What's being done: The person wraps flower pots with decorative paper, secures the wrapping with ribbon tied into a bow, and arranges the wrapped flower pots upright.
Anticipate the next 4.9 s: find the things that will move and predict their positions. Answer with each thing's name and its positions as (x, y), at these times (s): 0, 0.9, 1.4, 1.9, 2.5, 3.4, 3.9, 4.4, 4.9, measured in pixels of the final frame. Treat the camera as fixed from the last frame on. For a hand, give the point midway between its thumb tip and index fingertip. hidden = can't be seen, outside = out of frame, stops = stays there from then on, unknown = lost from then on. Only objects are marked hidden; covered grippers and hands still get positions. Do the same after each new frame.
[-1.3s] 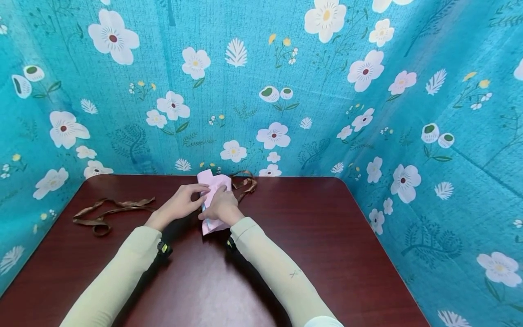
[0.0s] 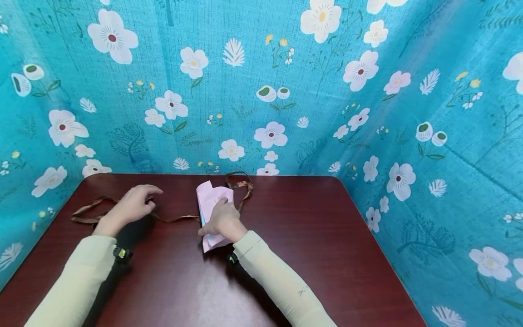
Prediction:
brown satin ribbon: (189, 217) (189, 217) (182, 216) (184, 217) (186, 216) (250, 172) (214, 191) (223, 188) (231, 185)
left hand: (162, 198) (119, 203) (79, 218) (101, 201) (194, 150) (286, 145) (238, 173) unknown

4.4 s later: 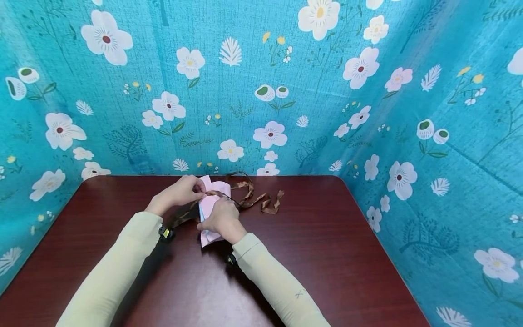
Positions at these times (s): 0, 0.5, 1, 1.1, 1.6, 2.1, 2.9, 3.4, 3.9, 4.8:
brown satin ribbon: (222, 189) (230, 186) (217, 196) (218, 196) (220, 196) (221, 197) (222, 196) (227, 196) (228, 195) (230, 201)

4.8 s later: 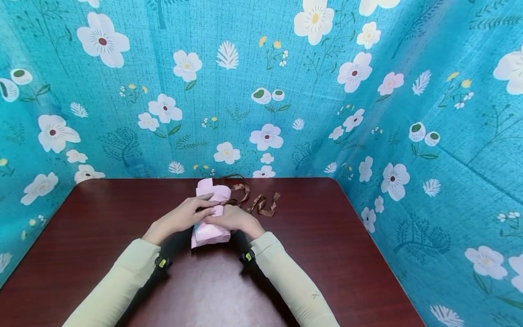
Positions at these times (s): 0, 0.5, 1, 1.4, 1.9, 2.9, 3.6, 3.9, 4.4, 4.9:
right hand: (214, 217) (237, 210) (238, 211) (257, 223) (247, 203) (242, 187) (244, 195) (244, 186) (236, 173) (240, 173)

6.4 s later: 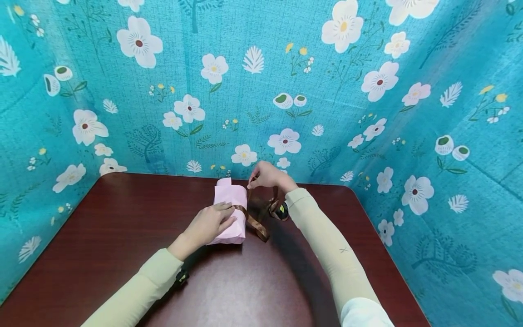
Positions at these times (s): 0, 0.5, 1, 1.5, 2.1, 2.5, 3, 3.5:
brown satin ribbon: (241, 209) (243, 210) (244, 209) (235, 206) (235, 202) (231, 202) stops
right hand: (254, 187) (254, 177) (231, 166) (165, 166) (219, 195) (207, 189) (209, 183) (241, 206)

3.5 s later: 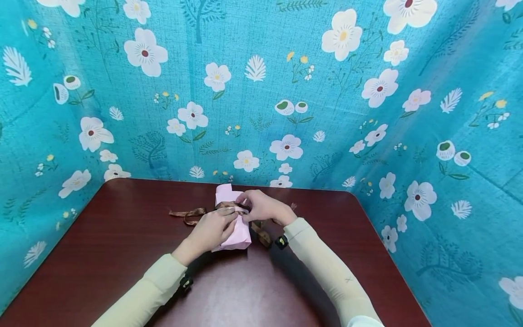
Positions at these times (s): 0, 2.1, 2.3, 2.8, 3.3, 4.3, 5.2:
left hand: (242, 218) (223, 218) (222, 218) (222, 219) (226, 221) (229, 221) (230, 222)

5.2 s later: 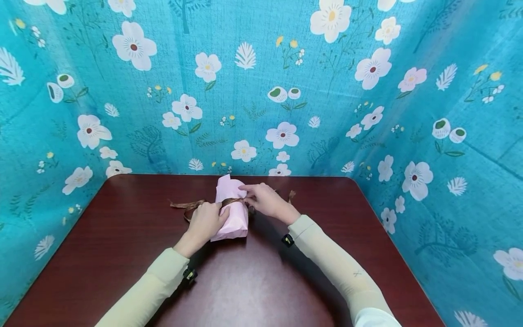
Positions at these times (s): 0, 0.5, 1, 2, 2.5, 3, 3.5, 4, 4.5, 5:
right hand: (246, 195) (247, 186) (248, 189) (282, 214) (291, 200) (289, 196) (284, 218) (295, 214) (295, 208) (300, 193)

